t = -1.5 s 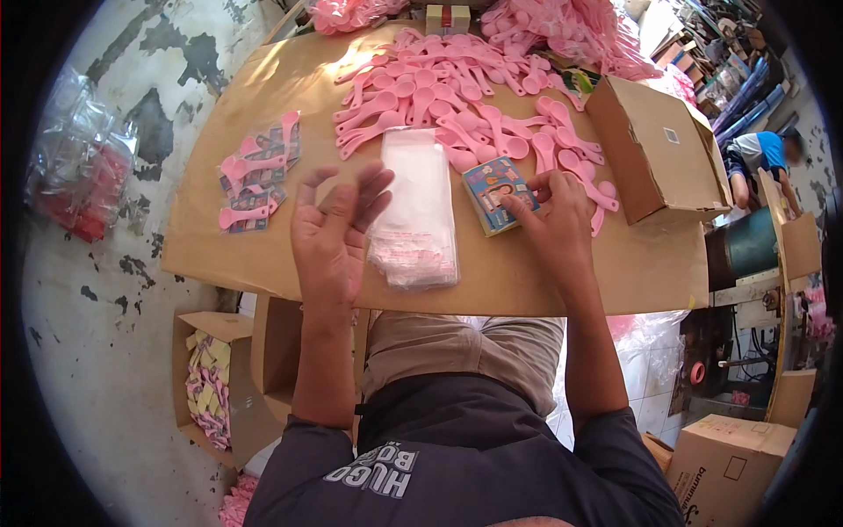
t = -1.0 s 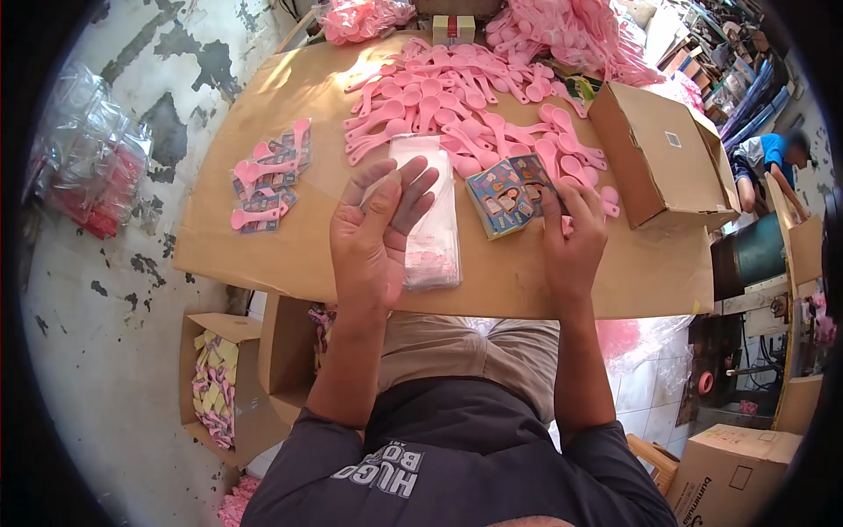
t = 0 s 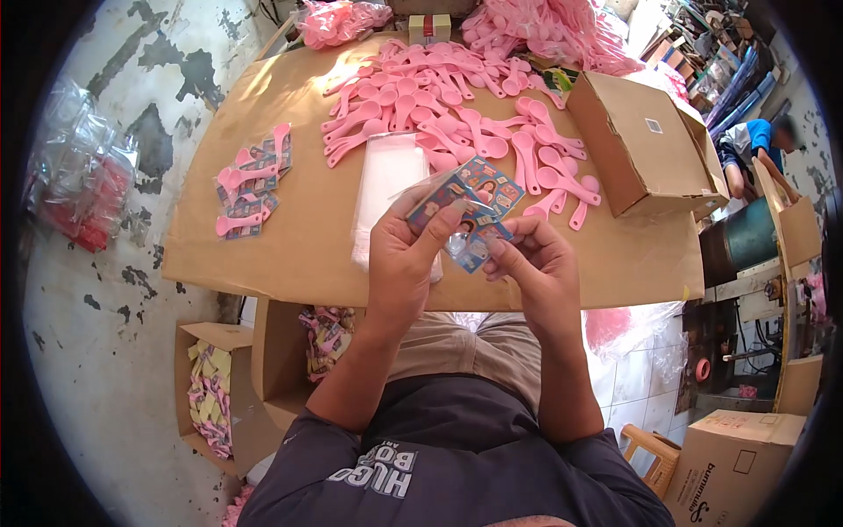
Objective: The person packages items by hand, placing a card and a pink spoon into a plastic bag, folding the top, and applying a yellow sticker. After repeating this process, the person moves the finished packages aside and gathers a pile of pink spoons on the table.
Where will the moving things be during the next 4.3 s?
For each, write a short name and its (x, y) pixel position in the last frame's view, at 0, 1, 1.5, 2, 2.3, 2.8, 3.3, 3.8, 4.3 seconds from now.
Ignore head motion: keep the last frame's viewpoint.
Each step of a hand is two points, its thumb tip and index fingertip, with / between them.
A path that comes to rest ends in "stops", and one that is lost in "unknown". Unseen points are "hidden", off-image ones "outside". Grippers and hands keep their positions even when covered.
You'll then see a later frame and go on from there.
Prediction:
blue illustrated card with yellow back: (458, 223) (454, 232) (426, 219) (358, 204) (357, 205) (406, 195) (469, 238) (384, 258) (346, 275)
clear plastic bag: (445, 217) (459, 238) (438, 231) (384, 217) (383, 215) (428, 208) (478, 252) (410, 277) (369, 293)
pink plastic spoon: (569, 186) (569, 186) (569, 186) (566, 185) (566, 176) (467, 238) (462, 224) (377, 246) (337, 261)
left hand: (451, 203)/(458, 183) (437, 186)/(447, 132) (431, 196)/(455, 160) (333, 169)/(360, 148) (327, 174)/(356, 151) (367, 166)/(405, 138) (456, 198)/(494, 182) (365, 226)/(396, 192) (322, 243)/(346, 206)
right hand: (497, 240)/(497, 227) (484, 252)/(485, 249) (470, 236)/(501, 224) (595, 193)/(595, 182) (588, 197)/(591, 187) (507, 266)/(497, 252) (503, 275)/(530, 250) (489, 351)/(496, 339) (499, 316)/(496, 315)

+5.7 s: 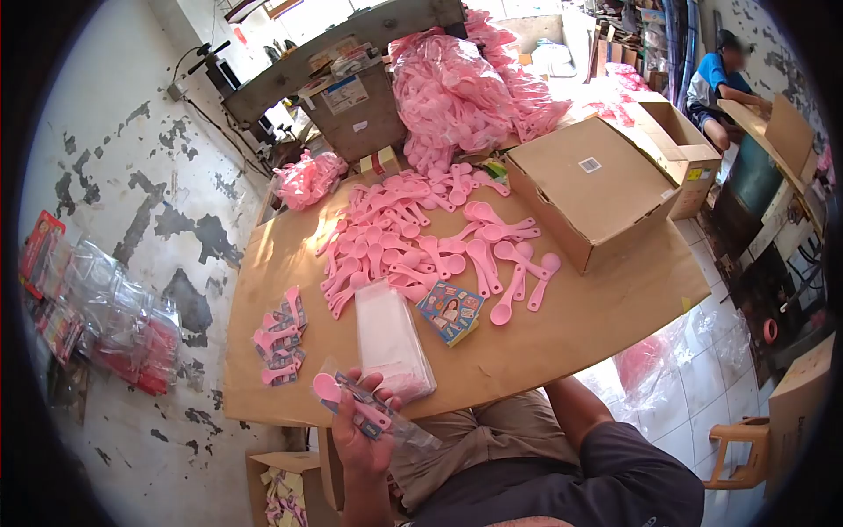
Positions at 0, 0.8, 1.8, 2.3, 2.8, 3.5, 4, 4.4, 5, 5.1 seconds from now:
blue illustrated card with yellow back: (358, 406) (394, 349) (451, 349) (465, 369) (468, 373) (467, 373) (462, 360) (452, 364) (468, 370) (472, 373)
clear plastic bag: (375, 412) (411, 362) (450, 344) (465, 353) (470, 359) (466, 357) (462, 358) (453, 361) (468, 368) (472, 370)
pink plastic spoon: (350, 401) (385, 340) (443, 321) hidden hidden hidden (456, 335) (445, 342) (457, 342) (463, 345)
left hand: (341, 392)/(350, 366) (361, 322)/(393, 298) (417, 336)/(422, 303) (452, 351)/(434, 303) (450, 368)/(434, 314) (455, 362)/(437, 311) (446, 343)/(447, 317) (421, 348)/(424, 329) (414, 353)/(423, 348) (413, 357)/(425, 354)
right hand: (510, 325)/(518, 319) (508, 410)/(507, 396) (430, 350)/(433, 293) (452, 311)/(439, 289) (461, 301)/(454, 289) (456, 311)/(449, 299) (557, 282)/(554, 284) (444, 338)/(441, 333) (468, 336)/(457, 339) (471, 342)/(462, 346)

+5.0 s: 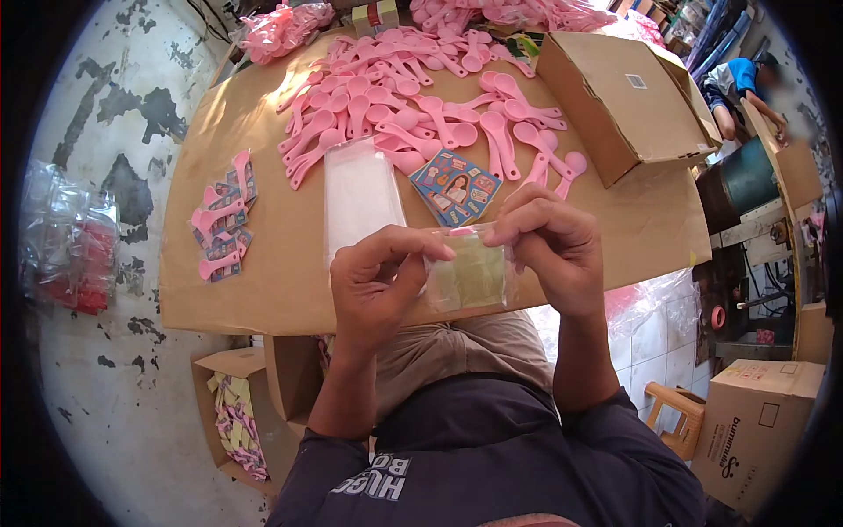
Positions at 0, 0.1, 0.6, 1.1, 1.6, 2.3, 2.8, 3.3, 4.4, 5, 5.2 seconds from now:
blue illustrated card with yellow back: (469, 271) (474, 276) (473, 265) (265, 235) stops
clear plastic bag: (469, 269) (474, 272) (473, 264) (265, 236) stops
pink plastic spoon: (462, 233) (470, 238) (460, 235) (256, 230) stops
blue illustrated card with yellow back: (454, 187) (454, 187) (454, 187) (454, 187) (458, 180) (475, 173) (388, 243) (419, 240) (412, 249) (382, 230) (316, 235)
clear plastic bag: hidden hidden (345, 217) (345, 217) (363, 193) (244, 226) (251, 206) (337, 192) (387, 262) (395, 244) (338, 252)
left hand: (424, 243)/(438, 236) (423, 250)/(444, 246) (441, 285)/(428, 214) (218, 257)/(211, 233) (337, 212)/(327, 224) (266, 216)/(273, 204) (303, 211)/(311, 194) (368, 201)/(374, 179) (371, 219)/(349, 152) (375, 196)/(389, 157) (287, 200)/(300, 173)
right hand: (510, 229)/(498, 230) (515, 238)/(504, 242) (493, 248)/(532, 224) (470, 194)/(487, 177) (474, 180)/(493, 169) (490, 176)/(491, 163) (415, 251)/(411, 241) (441, 252)/(437, 242) (434, 255)/(435, 250) (454, 270)/(475, 258) (546, 192)/(546, 172)

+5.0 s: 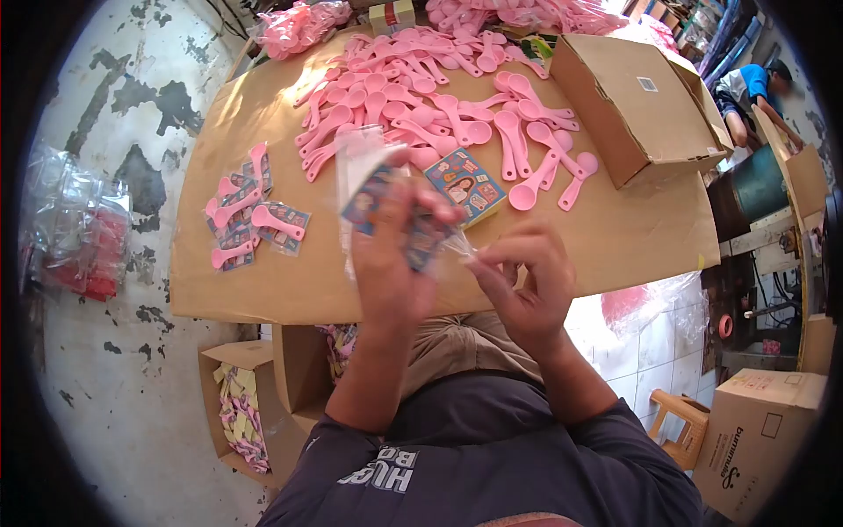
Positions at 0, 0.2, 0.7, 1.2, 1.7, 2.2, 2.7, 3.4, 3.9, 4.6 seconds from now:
blue illustrated card with yellow back: (398, 219) (332, 224) (309, 237) (318, 223) (330, 221) (271, 247) (251, 278) (303, 228) (375, 229) (398, 234)
clear plastic bag: (412, 227) (359, 232) (323, 241) (349, 225) (371, 224) (297, 251) (274, 285) (330, 239) (406, 244) (409, 259)
pink plastic spoon: (533, 183) (533, 183) (518, 178) (540, 194) (519, 221) (558, 221) (600, 307) (486, 287) (439, 259) (386, 225)
left hand: (392, 185)/(406, 149) (305, 187)/(318, 162) (278, 207)/(294, 180) (279, 198)/(295, 169) (299, 194)/(313, 164) (231, 238)/(241, 199) (225, 257)/(246, 225) (253, 209)/(271, 171) (329, 202)/(361, 165) (367, 202)/(404, 174)
right hand: (467, 260)/(488, 249) (558, 189)/(558, 169) (549, 177)/(542, 162) (576, 206)/(570, 180) (534, 237)/(550, 216) (569, 242)/(579, 244) (602, 325)/(612, 315) (512, 315)/(508, 294) (491, 294)/(480, 264) (470, 338)/(467, 308)

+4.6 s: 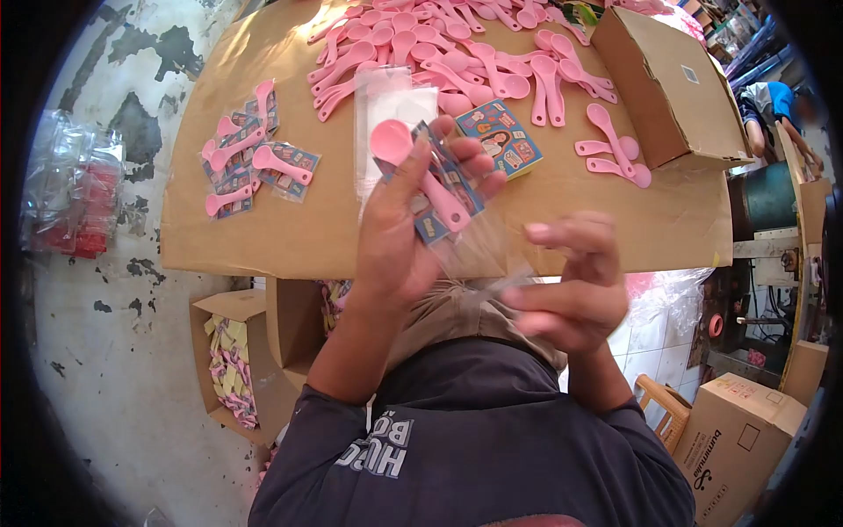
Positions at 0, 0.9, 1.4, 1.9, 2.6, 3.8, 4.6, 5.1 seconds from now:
blue illustrated card with yellow back: (431, 184) (498, 232) (479, 257) (495, 266) (497, 269) (520, 269) (491, 236) (517, 250)
clear plastic bag: (452, 215) (495, 213) (486, 235) (510, 241) (510, 248) (538, 249) (497, 234) (520, 247)
pink plastic spoon: (419, 173) (484, 200) (489, 227) (500, 242) hidden (539, 241) (491, 200) (507, 213)
left hand: (400, 143)/(445, 116) (523, 202)/(518, 159) (503, 231)/(497, 175) (520, 241)/(519, 181) (515, 246)/(514, 182) (559, 254)/(560, 188) (499, 206)/(501, 181) (507, 212)/(518, 201)
right hand: (511, 312)/(516, 279) (541, 215)/(573, 157) (539, 187)/(544, 160) (629, 159)/(640, 151) (583, 164)/(590, 151) (621, 176)/(607, 169) (553, 209)/(543, 196) (580, 217)/(576, 210)

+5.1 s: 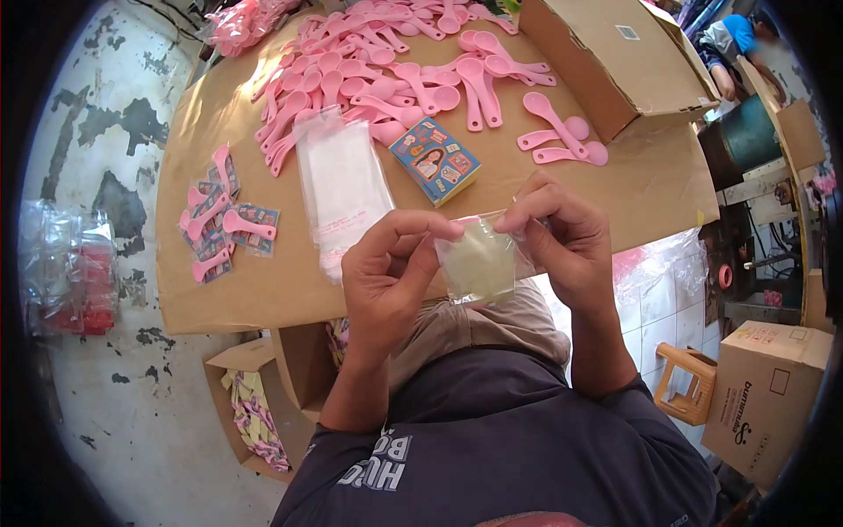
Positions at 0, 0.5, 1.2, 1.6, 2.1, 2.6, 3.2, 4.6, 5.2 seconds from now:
blue illustrated card with yellow back: (252, 228) (252, 228) (252, 228) (252, 228) (252, 228) (252, 228) (252, 228) (252, 228) (270, 359)
clear plastic bag: (252, 229) (252, 229) (252, 229) (252, 229) (252, 229) (252, 229) (252, 229) (252, 229) (270, 360)
pink plastic spoon: (246, 225) (246, 225) (246, 225) (246, 225) (246, 225) (246, 225) (246, 225) (246, 225) (266, 358)
blue illustrated card with yellow back: (478, 261) (489, 268) (223, 212) (223, 212) (223, 212) (223, 212) (223, 212) (237, 207) (249, 340)
clear plastic bag: (481, 257) (489, 266) (223, 213) (223, 213) (223, 213) (223, 213) (223, 213) (237, 209) (249, 341)
pink plastic spoon: (461, 227) (474, 234) (219, 213) (219, 213) (219, 213) (219, 213) (219, 213) (240, 212) (250, 344)
pile of packaged pink spoons: (211, 215) (211, 215) (211, 215) (211, 215) (211, 215) (211, 215) (211, 215) (216, 214) (223, 323)
left hand: (435, 235)/(446, 221) (461, 263)/(426, 193) (209, 256)/(178, 226) unknown
right hand: (515, 221)/(506, 215) (493, 251)/(510, 227) (529, 344)/(528, 333) (518, 352)/(520, 344) (513, 333)/(517, 328) (504, 335)/(509, 328) (512, 317)/(511, 313) (523, 268)/(523, 269) (530, 270)/(525, 262)

